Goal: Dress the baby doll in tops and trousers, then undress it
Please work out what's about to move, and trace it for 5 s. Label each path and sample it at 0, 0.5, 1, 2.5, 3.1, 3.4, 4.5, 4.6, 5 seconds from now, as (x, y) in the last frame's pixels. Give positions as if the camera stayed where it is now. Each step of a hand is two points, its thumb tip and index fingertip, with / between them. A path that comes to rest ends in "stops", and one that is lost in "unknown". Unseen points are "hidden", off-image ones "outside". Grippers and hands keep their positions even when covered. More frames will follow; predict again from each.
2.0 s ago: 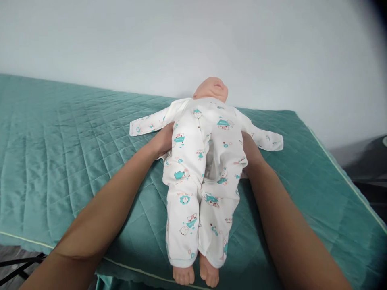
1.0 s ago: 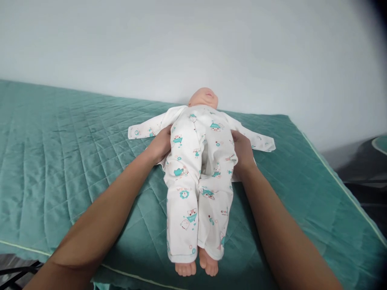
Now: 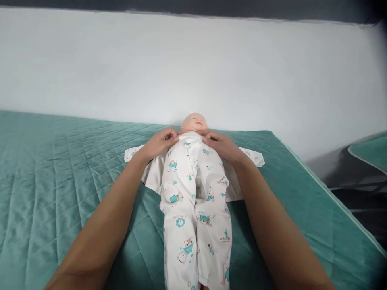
white printed baby trousers: (196, 201) (195, 200) (192, 188) (189, 222) (193, 230) (191, 224) (189, 226) (188, 225) (187, 232)
left hand: (179, 138)/(174, 141) (178, 136)/(175, 138) (162, 162)/(167, 154) outside outside outside outside outside outside
right hand: (202, 138)/(209, 145) (204, 135)/(207, 138) (211, 184)/(208, 169) outside outside outside outside outside outside

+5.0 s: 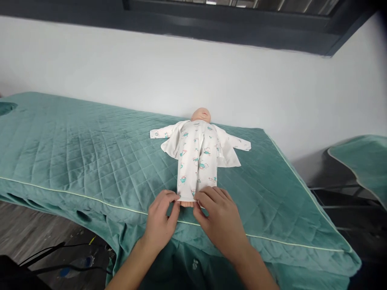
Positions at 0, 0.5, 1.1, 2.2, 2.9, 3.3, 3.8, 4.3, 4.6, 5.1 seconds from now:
left hand: (176, 200)/(180, 199) (175, 201)/(174, 195) (177, 202)/(179, 202) (181, 168)/(184, 164) (191, 164)/(194, 161) (186, 159)/(186, 159) (180, 156)/(181, 156) (170, 162)/(173, 163) (169, 157)/(172, 156) (169, 152)/(168, 153)
right hand: (197, 201)/(196, 206) (199, 205)/(194, 199) (194, 203)/(189, 204) (216, 166)/(213, 163) (209, 167)/(207, 164) (209, 167)/(208, 167) (211, 168)/(209, 169) (214, 172)/(211, 172) (208, 187)/(208, 183) (184, 197)/(187, 199)

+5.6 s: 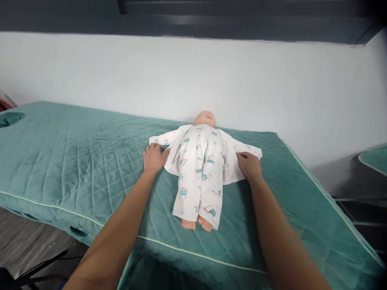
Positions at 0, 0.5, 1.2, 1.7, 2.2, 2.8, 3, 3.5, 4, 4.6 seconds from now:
white printed long-sleeved baby top: (229, 155) (230, 153) (209, 150) (206, 154) (204, 153) (209, 150) (205, 147) (205, 155) (206, 157) (203, 157)
left hand: (168, 149)/(165, 149) (164, 138)/(159, 143) (167, 135)/(166, 137) (210, 135)/(206, 145) (196, 119)/(194, 123) (203, 153)/(199, 153) (208, 159)/(201, 159) (201, 122)/(203, 125) (206, 125)/(206, 128) (205, 126)/(205, 127)
right hand: (237, 153)/(236, 156) (242, 149)/(240, 152) (219, 128)/(218, 129) (212, 132)/(210, 127) (211, 131)/(210, 127) (214, 130)/(212, 128) (214, 130)/(212, 128) (212, 129)/(209, 127) (211, 130)/(210, 126) (210, 132)/(207, 124)

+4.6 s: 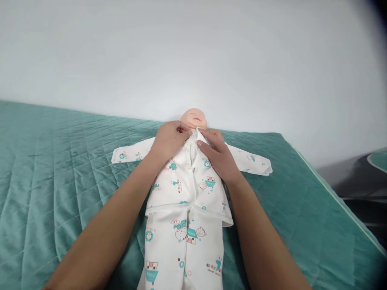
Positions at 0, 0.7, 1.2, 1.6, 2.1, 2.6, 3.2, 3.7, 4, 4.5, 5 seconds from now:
left hand: (191, 132)/(191, 133) (193, 129)/(192, 131) (194, 132)/(193, 132) (191, 131)/(189, 132) (188, 134)/(195, 130) (188, 133)/(197, 133) (186, 130)/(184, 133) (182, 150)/(182, 152) (184, 150)/(186, 148) (192, 147)/(192, 148) (192, 150)/(187, 148)
right hand: (198, 142)/(194, 130) (196, 143)/(192, 128) (203, 134)/(195, 130) (195, 133)/(193, 132) (195, 136)/(196, 133) (206, 136)/(196, 135) (201, 145)/(195, 137) (192, 160)/(196, 153) (195, 154)/(197, 155) (196, 152)/(195, 150) (193, 156)/(195, 150)

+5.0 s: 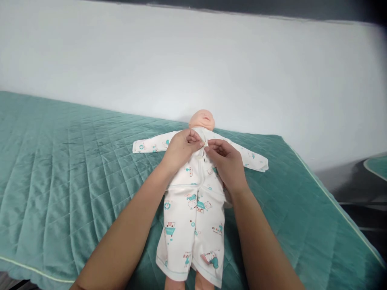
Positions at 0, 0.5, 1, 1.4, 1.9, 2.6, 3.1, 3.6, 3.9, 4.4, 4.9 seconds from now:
left hand: (204, 143)/(201, 141) (205, 146)/(204, 141) (204, 145)/(202, 141) (202, 145)/(200, 142) (198, 154)/(199, 156) (198, 163)/(196, 164) (200, 162)/(195, 162) (208, 162)/(201, 162) (209, 162)/(202, 161) (207, 160)/(200, 163) (206, 159)/(199, 164)
right hand: (205, 148)/(207, 143) (203, 151)/(206, 145) (201, 153)/(203, 143) (199, 153)/(203, 141) (202, 163)/(207, 161) (207, 168)/(208, 171) (208, 162)/(214, 169) (216, 160)/(214, 162) (218, 156)/(216, 160) (205, 157)/(208, 166) (204, 157)/(205, 166)

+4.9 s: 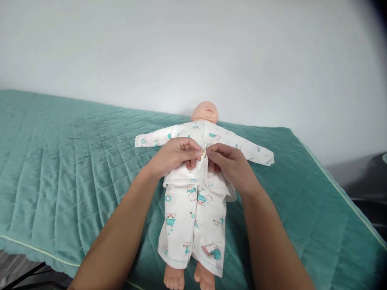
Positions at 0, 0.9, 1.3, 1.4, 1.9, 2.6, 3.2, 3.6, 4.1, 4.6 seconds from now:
left hand: (208, 152)/(201, 157) (203, 156)/(204, 157) (200, 156)/(205, 150) (200, 157)/(205, 150) (196, 159)/(200, 153) (199, 158)/(201, 156) (200, 156)/(200, 160) (200, 157)/(199, 162) (196, 151)/(192, 153) (192, 157)/(190, 153)
right hand: (206, 150)/(206, 159) (209, 148)/(209, 153) (208, 149)/(208, 154) (207, 150)/(208, 153) (208, 151)/(210, 154) (209, 149)/(211, 151) (211, 149)/(212, 150) (209, 150)/(211, 150) (216, 145)/(218, 147) (215, 146)/(217, 147)

